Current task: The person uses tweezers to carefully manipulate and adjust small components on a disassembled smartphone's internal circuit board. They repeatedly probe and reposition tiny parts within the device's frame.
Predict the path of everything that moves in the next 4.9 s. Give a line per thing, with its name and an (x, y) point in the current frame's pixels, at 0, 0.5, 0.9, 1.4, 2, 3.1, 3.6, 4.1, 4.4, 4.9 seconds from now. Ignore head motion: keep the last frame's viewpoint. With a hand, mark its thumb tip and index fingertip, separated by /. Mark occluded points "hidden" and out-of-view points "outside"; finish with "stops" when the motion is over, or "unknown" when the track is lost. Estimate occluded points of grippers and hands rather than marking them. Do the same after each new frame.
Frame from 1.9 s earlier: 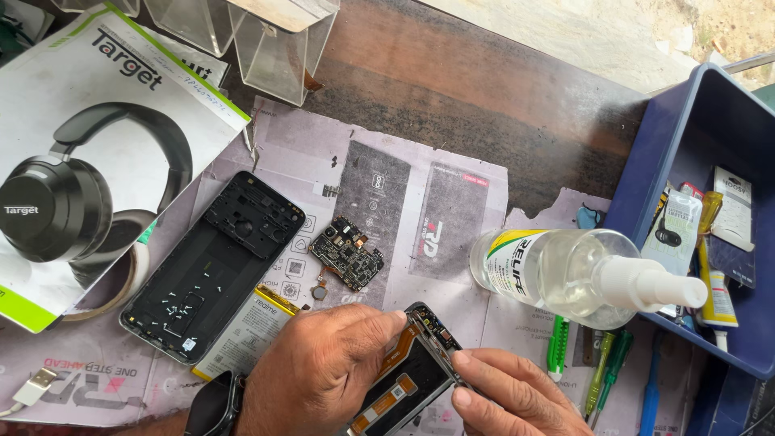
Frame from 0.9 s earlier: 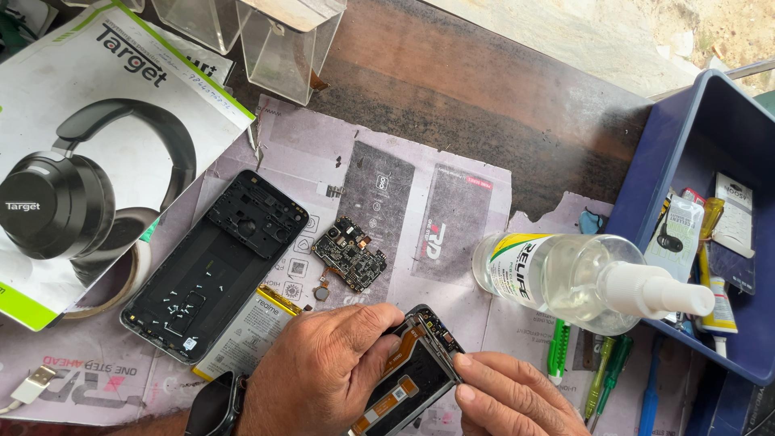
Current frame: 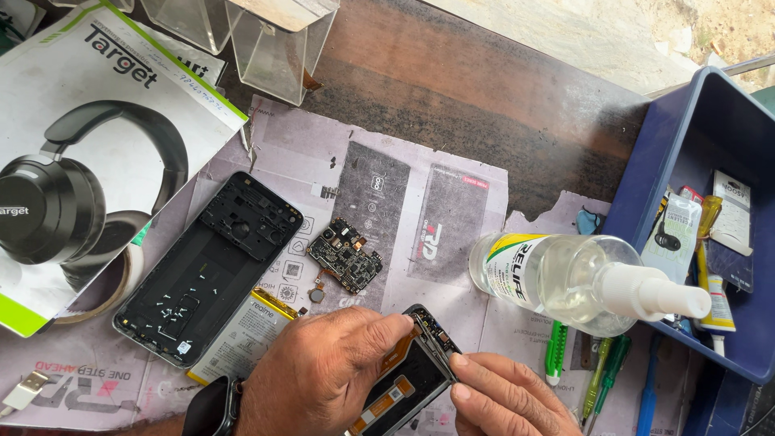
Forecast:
metal tweezers: (446, 369) (445, 368) (446, 368) (447, 368) (452, 372) (456, 375) (455, 377) (455, 381) (459, 383) (480, 375)
left hand: (379, 351)/(403, 318) (379, 353)/(405, 316) (387, 351)/(403, 314) (388, 354)/(402, 317) (386, 351)/(397, 312) (383, 350)/(393, 311) (381, 352)/(391, 313) (383, 351)/(386, 323) (376, 344)/(382, 310) (371, 366)/(376, 334)
right hand: (456, 414)/(458, 382) (456, 421)/(455, 383) (449, 407)/(451, 380) (447, 403)/(457, 377) (462, 415)/(466, 377) (462, 397)/(472, 370) (468, 415)/(469, 378) (461, 406)/(468, 374) (476, 419)/(474, 381) (519, 390)/(509, 366)

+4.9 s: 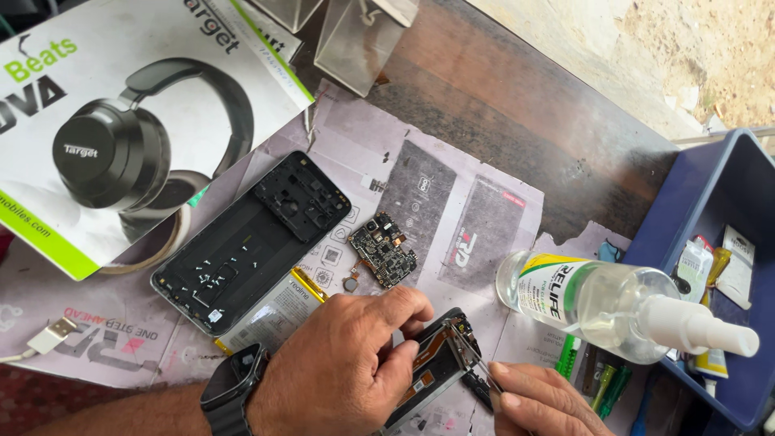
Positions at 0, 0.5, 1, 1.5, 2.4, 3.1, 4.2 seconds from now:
opened smartphone frame with orange flex cables: (426, 373) (425, 371) (428, 366) (435, 363) (435, 361) (439, 357) (441, 356)
metal tweezers: (486, 377) (485, 379) (478, 385) (488, 378) (488, 375) (513, 381) (516, 388)
left hand: (409, 352)/(418, 322) (410, 357)/(419, 326) (408, 353)/(431, 315) (409, 353)/(448, 311) (409, 346)/(433, 311) (411, 337)/(438, 310) (411, 333)/(434, 305)
right hand: (525, 396)/(515, 372) (521, 398)/(510, 372) (516, 405)/(502, 383) (493, 417)/(511, 384) (504, 416)/(509, 377) (505, 389)/(535, 377) (512, 388)/(543, 388)

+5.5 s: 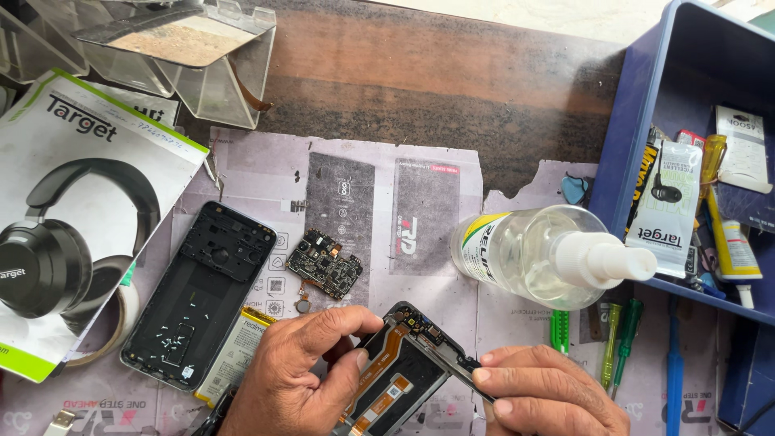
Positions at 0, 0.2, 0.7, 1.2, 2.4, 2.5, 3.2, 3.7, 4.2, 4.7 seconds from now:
opened smartphone frame with orange flex cables: (394, 375) (391, 375) (388, 380) (387, 378) (380, 381) stops
metal tweezers: (473, 386) (469, 386) (470, 389) (461, 389) (483, 378) (483, 379) (482, 381) (487, 377) (494, 376) (499, 380)
left hand: (358, 361)/(374, 325) (356, 359)/(376, 321) (355, 360)/(375, 319) (355, 361)/(372, 320) (350, 362)/(363, 329) (350, 363)/(364, 329) (351, 362)/(362, 327) (349, 365)/(363, 331) stops
right hand: (499, 409)/(509, 387) (470, 396)/(493, 376) (465, 397)/(486, 374) (445, 391)/(470, 378) (470, 382)/(484, 365) (470, 379)/(482, 364) (470, 384)/(484, 364) (474, 378)/(486, 361) (479, 377)/(490, 360) (484, 380)/(493, 364)

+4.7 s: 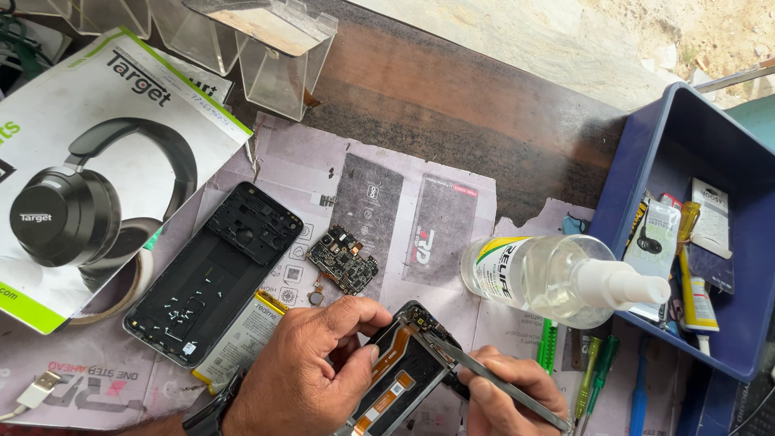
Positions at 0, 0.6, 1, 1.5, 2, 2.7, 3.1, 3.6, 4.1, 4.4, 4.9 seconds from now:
opened smartphone frame with orange flex cables: (397, 373) (394, 376) (391, 376) (384, 400) (367, 417) (351, 387) (349, 386) (354, 384) (357, 380) (356, 381) (365, 386)
metal tweezers: (495, 383) (478, 360) (475, 359) (475, 385) (455, 394) (448, 389) (440, 387) (442, 383) (471, 369) (469, 371) (473, 357)
left hand: (371, 353)/(385, 324) (372, 351)/(388, 319) (373, 352)/(390, 323) (357, 371)/(400, 319) (413, 336)/(412, 345) (384, 306)/(376, 326) (385, 306)/(372, 332) (386, 304)/(380, 329) (386, 305)/(380, 329) (385, 303)/(382, 328) (403, 316)/(401, 336)
right hand: (481, 383)/(491, 367) (439, 348)/(461, 332) (439, 342)/(459, 328) (447, 386)/(467, 345) (415, 376)/(437, 346) (443, 404)/(463, 362) (426, 383)/(440, 364) (427, 382)/(438, 358) (450, 369)/(452, 348) (448, 375)/(449, 355) (444, 354)/(457, 334)

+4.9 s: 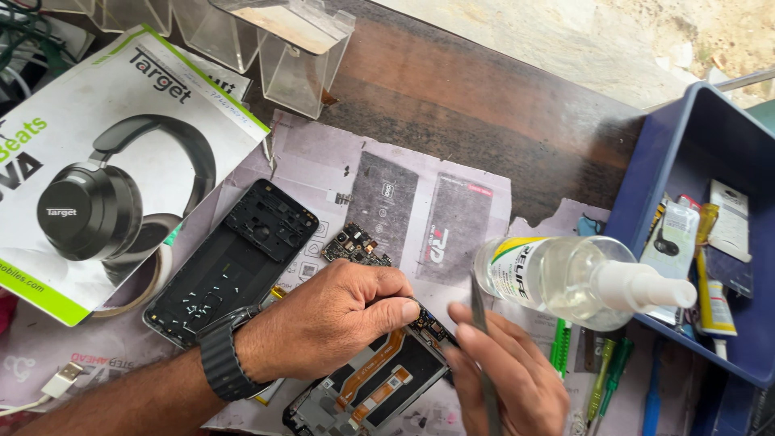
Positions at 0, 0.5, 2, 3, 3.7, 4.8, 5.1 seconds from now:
opened smartphone frame with orange flex cables: (374, 380) (372, 379) (396, 363) (395, 362) (393, 363) (382, 371) (380, 372)
metal tweezers: (483, 354) (482, 350) (474, 363) (457, 358) (513, 381) (505, 339) (509, 343)
left hand: (414, 312)/(410, 331) (405, 314)/(415, 325) (410, 326)/(405, 326) (410, 321)/(409, 323) (407, 322)/(405, 323) (419, 329)/(430, 319) (418, 330)/(430, 320)
right hand: (454, 350)/(468, 331) (446, 337)/(461, 316) (475, 392)/(490, 382) (452, 392)/(460, 369) (484, 373)/(497, 348) (490, 353)/(480, 332) (491, 354)/(482, 333)

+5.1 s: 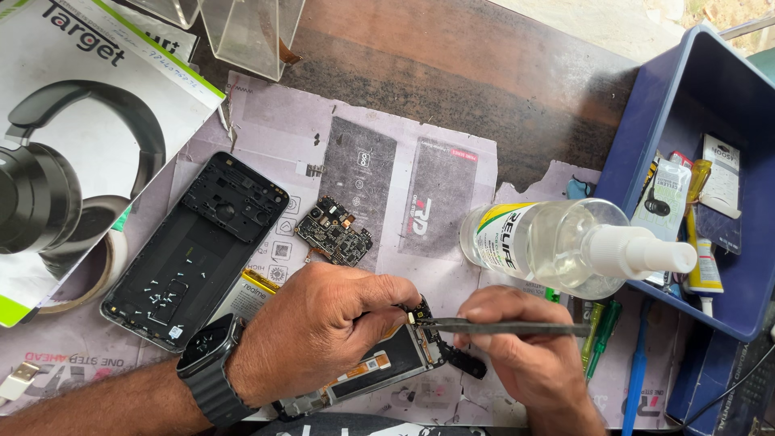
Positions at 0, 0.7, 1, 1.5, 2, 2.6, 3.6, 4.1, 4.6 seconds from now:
opened smartphone frame with orange flex cables: (364, 366) (371, 364) (360, 370) (354, 376) (345, 385) (342, 388) (343, 385) (344, 386) (353, 375)
metal tweezers: (503, 327) (483, 380) (447, 361) (435, 358) (430, 367) (415, 363) (417, 363) (415, 364) (526, 354)
left hand: (405, 320)/(418, 309) (398, 302)/(420, 274) (405, 297)/(411, 278) (395, 293)/(401, 289) (388, 290)/(397, 293) (385, 289)/(393, 292) (385, 291)/(391, 296) (387, 291)/(390, 297) (388, 288)/(397, 290)
right hand: (484, 339)/(474, 317) (464, 373)/(483, 355) (432, 381)/(444, 360) (419, 378)/(427, 363) (416, 380)/(421, 372) (406, 373)/(407, 366) (403, 376)/(409, 366) (401, 378)/(410, 366) (519, 352)/(515, 331)

